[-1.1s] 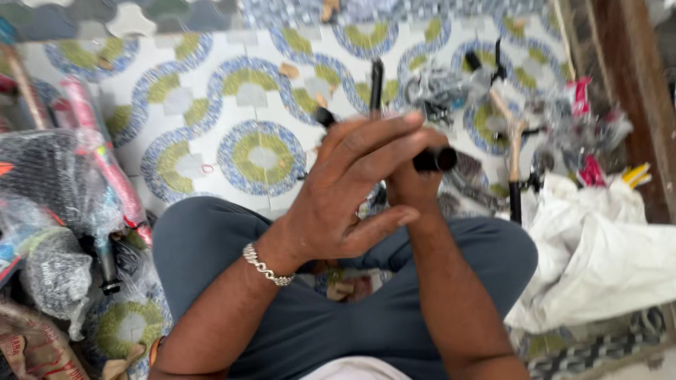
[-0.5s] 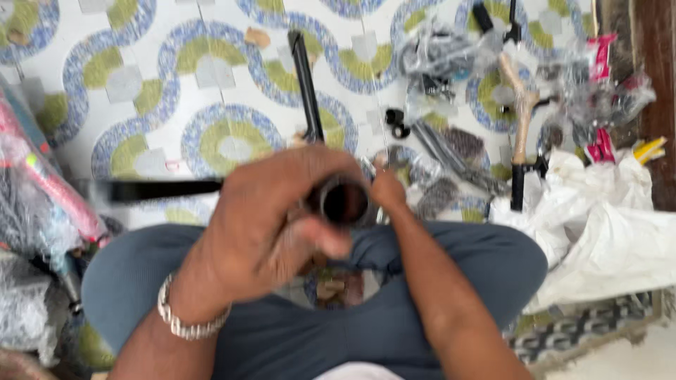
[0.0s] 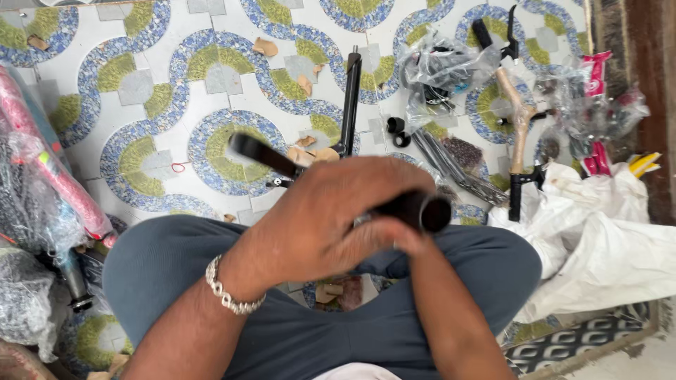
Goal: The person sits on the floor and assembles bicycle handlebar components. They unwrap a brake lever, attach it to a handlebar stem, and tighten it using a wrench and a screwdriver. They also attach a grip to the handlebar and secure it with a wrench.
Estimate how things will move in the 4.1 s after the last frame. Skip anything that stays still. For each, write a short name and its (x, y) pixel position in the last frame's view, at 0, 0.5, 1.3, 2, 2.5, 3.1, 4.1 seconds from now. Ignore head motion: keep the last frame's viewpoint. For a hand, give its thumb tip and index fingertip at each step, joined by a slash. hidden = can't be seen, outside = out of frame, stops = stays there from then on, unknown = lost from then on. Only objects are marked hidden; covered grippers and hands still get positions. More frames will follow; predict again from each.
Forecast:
bicycle handlebar with stem and brake levers: (343, 174) (337, 200) (332, 219) (367, 217) (389, 215) (300, 127) (283, 150)
black rubber handlebar grip: hidden (518, 215) (556, 281) (593, 292) (576, 264) (545, 30) (503, 37)
large flat steel wrench: hidden hidden hidden hidden hidden (371, 202) (460, 187)
left hand: (408, 241)/(425, 200) (446, 246)/(450, 193) (484, 292)/(508, 234) (518, 304)/(553, 259) (541, 288)/(556, 255) (369, 142)/(385, 53) (387, 150)/(412, 74)
right hand: (371, 188)/(375, 171) (538, 236)/(516, 193) (518, 299)/(586, 262) (543, 333)/(625, 287) (582, 323)/(620, 302) (372, 180)/(370, 188) (452, 182)/(451, 187)

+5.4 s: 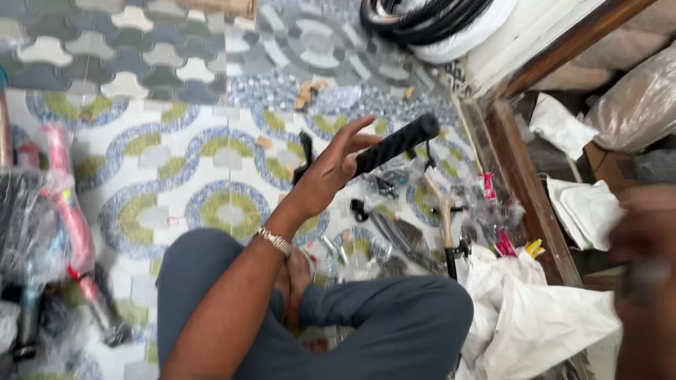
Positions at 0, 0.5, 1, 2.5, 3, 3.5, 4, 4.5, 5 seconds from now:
bicycle handlebar with stem and brake levers: (306, 174) (307, 174) (299, 174) (304, 180) (307, 180) (310, 175) (310, 173) (304, 170) (294, 168)
black rubber handlebar grip: (396, 145) (385, 155) (371, 157) (358, 166) (364, 162) (373, 155) (377, 151) (366, 148) (347, 139)
large flat steel wrench: (644, 277) hidden hidden (401, 169) (469, 189) (432, 166) (348, 215) (369, 218) (366, 250)
left hand: (351, 164)/(371, 121) (324, 155)/(369, 118) (314, 154)/(356, 108) (326, 197)/(320, 174) (331, 195)/(324, 171) (336, 190)/(327, 166) (336, 190)/(329, 170) (328, 186)/(321, 168) (320, 185)/(302, 157)
right hand: (508, 238)/(516, 205) (437, 251)/(438, 215) (437, 251)/(441, 209) (448, 238)/(446, 193) (456, 219)/(471, 175) (419, 255)/(424, 208) (353, 265)/(355, 230) (360, 268)/(368, 228) (351, 264)/(355, 257)

